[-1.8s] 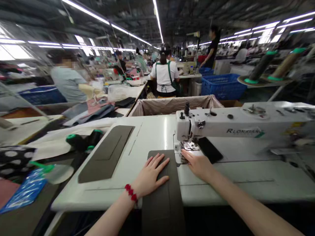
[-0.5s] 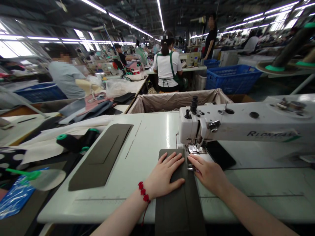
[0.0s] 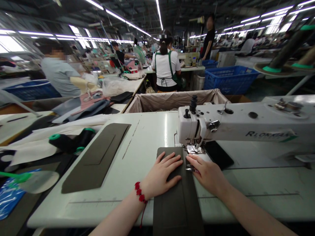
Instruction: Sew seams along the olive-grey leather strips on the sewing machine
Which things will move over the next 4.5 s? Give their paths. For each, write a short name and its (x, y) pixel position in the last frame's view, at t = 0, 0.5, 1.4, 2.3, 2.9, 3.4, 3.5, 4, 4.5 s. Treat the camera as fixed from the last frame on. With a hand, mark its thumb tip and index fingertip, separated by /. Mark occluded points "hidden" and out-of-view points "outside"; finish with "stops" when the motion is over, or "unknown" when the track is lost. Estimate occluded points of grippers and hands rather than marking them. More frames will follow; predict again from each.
olive-grey leather strip: (175, 192) (174, 176) (172, 157) (170, 144) (169, 135) (168, 133) (168, 133) (167, 133) (153, 175)
left hand: (180, 177)/(185, 162) (179, 176)/(184, 164) (178, 174)/(185, 164) (177, 172)/(184, 162) (179, 170)/(181, 155) (179, 170)/(181, 155) (179, 170)/(181, 154) (178, 170)/(178, 152) (155, 167)/(154, 156)
right hand: (195, 168)/(187, 157) (195, 168)/(187, 158) (196, 168)/(187, 158) (196, 169)/(187, 158) (197, 168)/(187, 158) (197, 168)/(188, 159) (196, 168)/(188, 159) (196, 169)/(188, 159) (200, 178)/(190, 167)

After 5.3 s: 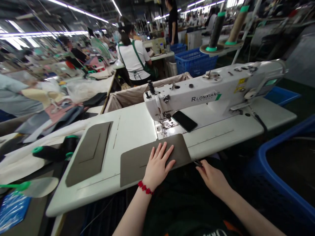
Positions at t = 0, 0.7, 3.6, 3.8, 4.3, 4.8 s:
olive-grey leather strip: (155, 159) (154, 159) hidden hidden hidden (90, 144)
olive-grey leather strip: hidden hidden (298, 178) (293, 181) (312, 182) (237, 159)
small metal thread snips: (198, 164) (192, 161) (286, 178) (280, 184) (312, 172) (283, 175)
right hand: (199, 168)/(200, 169) (192, 166)/(193, 167) (287, 185)/(287, 182) (282, 189)/(282, 187) (312, 176)/(310, 177) (278, 180)/(256, 177)

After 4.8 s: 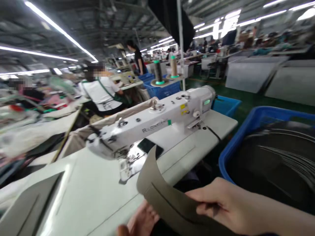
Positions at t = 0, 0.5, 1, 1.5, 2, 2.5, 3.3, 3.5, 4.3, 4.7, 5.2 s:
olive-grey leather strip: (172, 201) outside (112, 225) (114, 214) (115, 211) (115, 211) (114, 211) (113, 206) (112, 189) (111, 180) (107, 169)
small metal thread snips: (209, 208) (131, 187) (134, 177) (136, 179) stops
left hand: (115, 233)/(154, 195) (89, 214)/(88, 196) (120, 196)/(119, 177) (123, 193)/(122, 174) (124, 192)/(122, 173) (124, 192)/(123, 174) (122, 191)/(125, 176) (120, 191)/(126, 180) (118, 188)/(124, 178) (117, 186)/(124, 177) (116, 185)/(121, 176)
right hand: (203, 219)/(190, 218) (134, 187)/(125, 182) (140, 174)/(130, 170) stops

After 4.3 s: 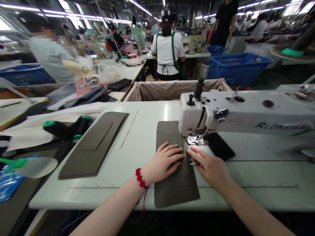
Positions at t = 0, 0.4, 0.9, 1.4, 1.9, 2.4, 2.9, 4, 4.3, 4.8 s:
olive-grey leather strip: (173, 159) (172, 149) (170, 135) (170, 127) (169, 123) (169, 123) (168, 123) (151, 157) (153, 156) (152, 194)
small metal thread snips: (194, 163) (195, 164) (195, 164) (197, 164) (197, 164) (197, 164) (197, 164) (197, 163) (198, 162) (226, 211)
left hand: (180, 163)/(187, 157) (178, 160)/(185, 155) (176, 157)/(182, 151) (176, 155)/(180, 146) (176, 154)/(177, 140) (176, 154)/(177, 139) (176, 155)/(176, 139) (152, 154)/(153, 143) (167, 154)/(165, 139) (157, 213)/(174, 191)
right hand: (199, 162)/(189, 151) (199, 162)/(189, 151) (200, 163)/(189, 152) (199, 163)/(189, 151) (200, 162)/(189, 152) (200, 162)/(189, 152) (200, 162)/(189, 152) (199, 163)/(190, 154) (199, 163)/(190, 153) (229, 221)/(223, 218)

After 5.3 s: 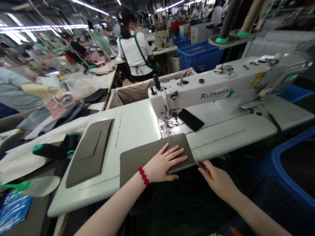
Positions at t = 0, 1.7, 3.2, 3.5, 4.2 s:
olive-grey leather strip: (156, 159) (153, 163) hidden hidden (88, 148)
olive-grey leather strip: hidden hidden (302, 181) (314, 182) (272, 138)
small metal thread snips: (202, 165) (197, 167) hidden outside outside
left hand: (179, 179)/(188, 159) (145, 163)/(141, 156) unknown
right hand: (202, 170)/(202, 169) (195, 171)/(193, 156) (288, 187)/(289, 183) (312, 179)/(312, 178) (314, 163)/(303, 154)

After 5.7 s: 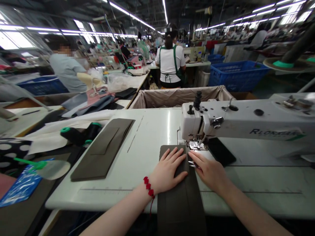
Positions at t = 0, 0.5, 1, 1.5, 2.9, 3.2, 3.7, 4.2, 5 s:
olive-grey leather strip: (178, 190) (178, 189) (177, 187) (177, 177) (173, 140) (172, 135) (172, 130) stops
left hand: (187, 174)/(188, 156) (186, 174)/(188, 156) (185, 172)/(189, 157) (184, 173)/(188, 163) (179, 165)/(186, 160) (179, 163)/(185, 156) (182, 163)/(183, 148) (182, 163)/(183, 148) (182, 163)/(180, 146)

